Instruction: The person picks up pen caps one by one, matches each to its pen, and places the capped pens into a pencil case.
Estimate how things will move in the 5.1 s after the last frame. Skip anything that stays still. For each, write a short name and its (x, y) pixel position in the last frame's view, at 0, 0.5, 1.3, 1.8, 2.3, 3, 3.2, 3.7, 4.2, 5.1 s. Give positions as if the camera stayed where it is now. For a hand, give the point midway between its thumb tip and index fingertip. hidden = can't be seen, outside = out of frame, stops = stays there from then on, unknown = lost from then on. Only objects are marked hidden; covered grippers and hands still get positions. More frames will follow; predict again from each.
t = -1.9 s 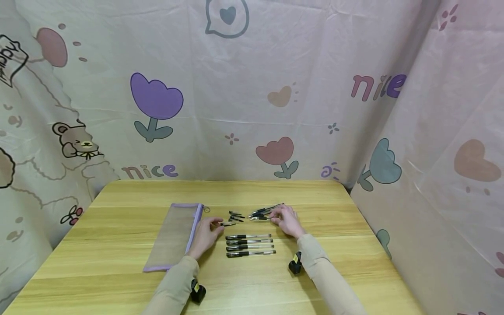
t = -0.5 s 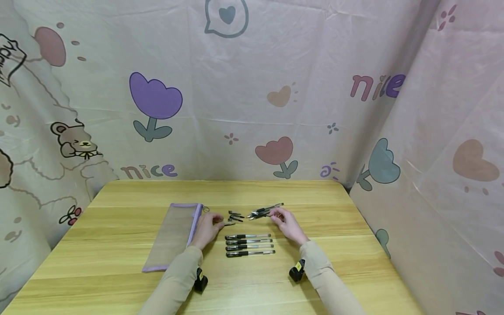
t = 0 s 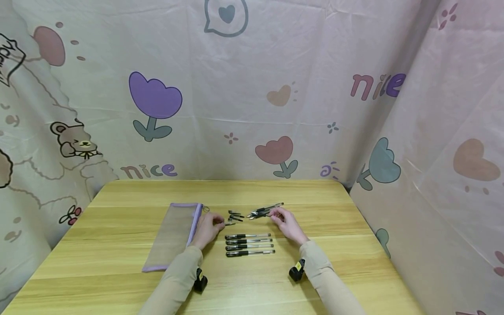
clear pen cap with black clip: (228, 224) (228, 225) (233, 220) (236, 218) stops
clear pen with black grip: (272, 216) (273, 216) (266, 216) (263, 217) (262, 218) (260, 218) (259, 218) (257, 218) stops
left hand: (218, 225) (218, 226) (224, 222) (228, 221) (228, 221) stops
right hand: (265, 219) (265, 219) (261, 218) (259, 220) (258, 220) (257, 221) (256, 221) stops

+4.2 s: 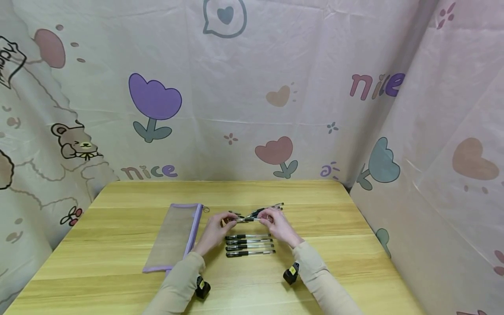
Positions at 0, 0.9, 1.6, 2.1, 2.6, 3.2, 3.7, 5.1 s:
clear pen cap with black clip: (240, 220) (238, 220) (238, 220) (238, 219) (234, 221) (231, 226) (231, 229) (231, 231)
clear pen with black grip: (256, 220) (255, 219) (255, 220) (255, 219) (250, 220) (248, 226) (248, 228) (248, 230)
left hand: (232, 223) (231, 224) (231, 224) (231, 223) (225, 223) (224, 228) (223, 232) (223, 233)
right hand: (253, 222) (252, 222) (251, 222) (251, 222) (256, 222) (260, 229) (259, 232) (260, 233)

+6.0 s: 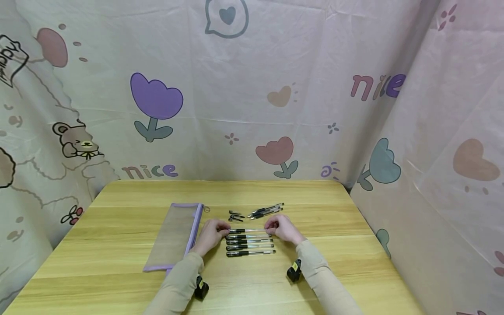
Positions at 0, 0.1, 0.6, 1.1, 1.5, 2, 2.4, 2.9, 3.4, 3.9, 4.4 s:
right hand: (260, 233) (261, 231) (268, 215) stops

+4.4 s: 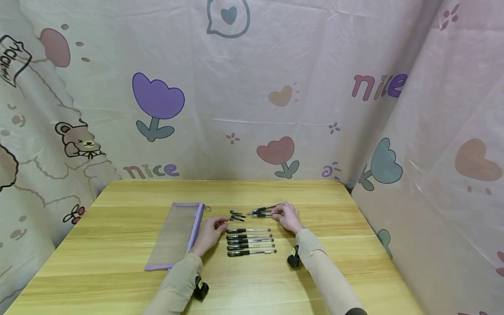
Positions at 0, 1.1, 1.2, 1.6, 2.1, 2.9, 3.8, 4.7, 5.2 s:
left hand: (221, 226) (230, 221) (230, 221) (232, 222) (231, 223) (229, 223) (227, 220) (230, 220) (232, 220)

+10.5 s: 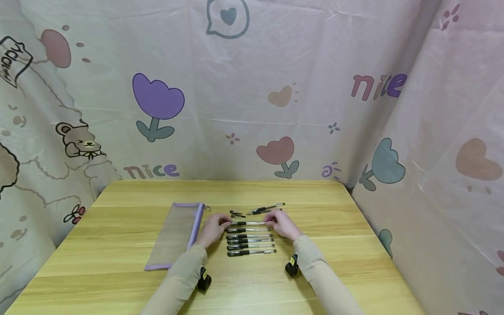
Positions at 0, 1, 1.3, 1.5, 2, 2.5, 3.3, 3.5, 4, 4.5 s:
right hand: (260, 226) (259, 227) (259, 227) (259, 227) (264, 212) stops

